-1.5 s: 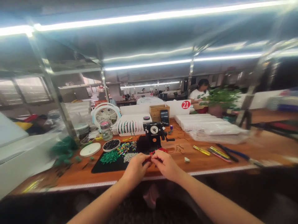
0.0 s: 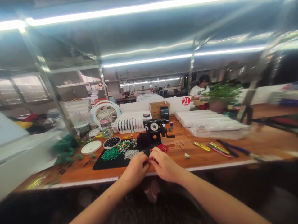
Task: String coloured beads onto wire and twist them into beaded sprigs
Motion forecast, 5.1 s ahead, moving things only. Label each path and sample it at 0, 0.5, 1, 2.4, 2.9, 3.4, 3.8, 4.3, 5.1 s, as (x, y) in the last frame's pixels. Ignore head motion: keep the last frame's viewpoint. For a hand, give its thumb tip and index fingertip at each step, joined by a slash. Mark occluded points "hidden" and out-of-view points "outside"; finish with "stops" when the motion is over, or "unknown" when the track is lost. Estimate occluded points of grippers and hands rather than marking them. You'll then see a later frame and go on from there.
left hand: (148, 162)/(149, 167) (150, 160)/(149, 164) (148, 156)/(147, 159) (148, 156)/(150, 159) (147, 157)/(150, 159) (148, 157)/(150, 160) (148, 158)/(150, 162) (147, 157)/(149, 161) (150, 158)/(149, 160)
right hand: (153, 160)/(152, 164) (152, 153)/(153, 153) (153, 159)/(153, 164) (152, 151)/(148, 153) (150, 153)/(145, 157) (149, 156)/(145, 157) (150, 156)/(147, 159) (151, 151)/(150, 154) (151, 155)/(150, 158)

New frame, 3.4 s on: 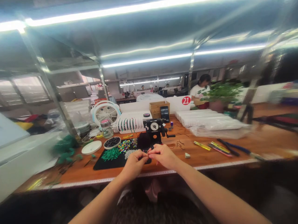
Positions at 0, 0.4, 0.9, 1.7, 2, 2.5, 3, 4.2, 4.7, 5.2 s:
wire sprig with red beads: (148, 155) (147, 156) (149, 155) (149, 156) (152, 153) (156, 153) (156, 156) (145, 174) (136, 177) (140, 178)
left hand: (149, 157)/(151, 159) (148, 157)/(150, 161) (147, 157)/(149, 161) (150, 158)/(149, 159) (153, 155)/(151, 158) (156, 154)/(153, 158) (159, 157)/(155, 161) (145, 173)/(145, 178) (136, 174)/(136, 176) (139, 174)/(139, 175)
right hand: (150, 156)/(146, 157) (150, 155)/(148, 159) (152, 151)/(150, 153) (151, 155)/(151, 158) (155, 149)/(156, 155) (161, 143)/(161, 148) (156, 148)/(157, 152) (144, 162)/(142, 169) (139, 198)/(143, 205) (150, 176)/(150, 188)

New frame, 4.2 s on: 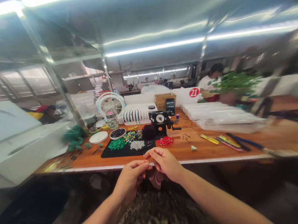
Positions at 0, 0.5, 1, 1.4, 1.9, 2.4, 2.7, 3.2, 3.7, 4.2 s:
wire sprig with red beads: (150, 163) (141, 166) (146, 166) (147, 170) (147, 170) (146, 167) (147, 167) (148, 173) (152, 179) (153, 180)
left hand: (150, 162)/(151, 166) (141, 162)/(141, 165) (144, 163)/(144, 164) (146, 166)/(146, 169) (147, 167)/(146, 171) (144, 163)/(143, 166) (147, 165)/(145, 168) (148, 165)/(146, 170) (151, 182)/(149, 174) (153, 182)/(153, 187)
right hand: (149, 152)/(147, 158) (144, 184)/(148, 190) (155, 165)/(155, 176) (152, 167)/(151, 175) (153, 167)/(153, 176) (158, 161)/(155, 180) (158, 164)/(158, 163) (147, 184)/(154, 188) (157, 179)/(158, 187) (153, 184)/(158, 181)

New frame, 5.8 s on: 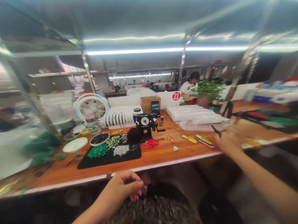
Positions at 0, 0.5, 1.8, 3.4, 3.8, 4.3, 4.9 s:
wire sprig with red beads: (142, 184) (136, 192) (129, 178) (133, 184) (139, 194) (147, 184) (157, 161)
pliers with blue and black handles: (220, 134) (153, 193) (142, 194) (154, 196) (152, 193) (204, 132) (218, 134)
pink-handled thread snips: (204, 142) (204, 142) (204, 142) (204, 142) (204, 142) (204, 142) (190, 143)
left hand: (145, 183)/(140, 189) (138, 195)/(133, 199) (133, 180)/(133, 182) (134, 182)/(131, 189) (141, 196)/(137, 203) (150, 186)/(143, 192) (161, 159)/(155, 162)
right hand: (212, 133)/(216, 137) (155, 201)/(165, 212) (145, 198)/(141, 205) (158, 201)/(167, 214) (156, 200)/(169, 209) (199, 136)/(201, 141) (201, 135)/(200, 137)

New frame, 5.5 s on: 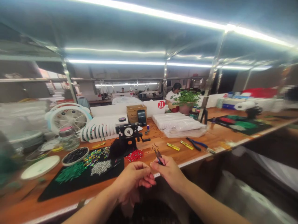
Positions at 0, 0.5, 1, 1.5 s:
wire sprig with red beads: (151, 170) (151, 159) (158, 152) (155, 148)
pink-handled thread snips: (159, 157) (161, 159) (162, 155) (177, 143)
left hand: (154, 170)/(152, 174) (152, 158)/(150, 161) (160, 152)/(159, 154) (159, 148)/(155, 152)
right hand: (151, 162)/(155, 167) (159, 159)/(161, 169) (162, 152)/(163, 161) (176, 141)/(179, 144)

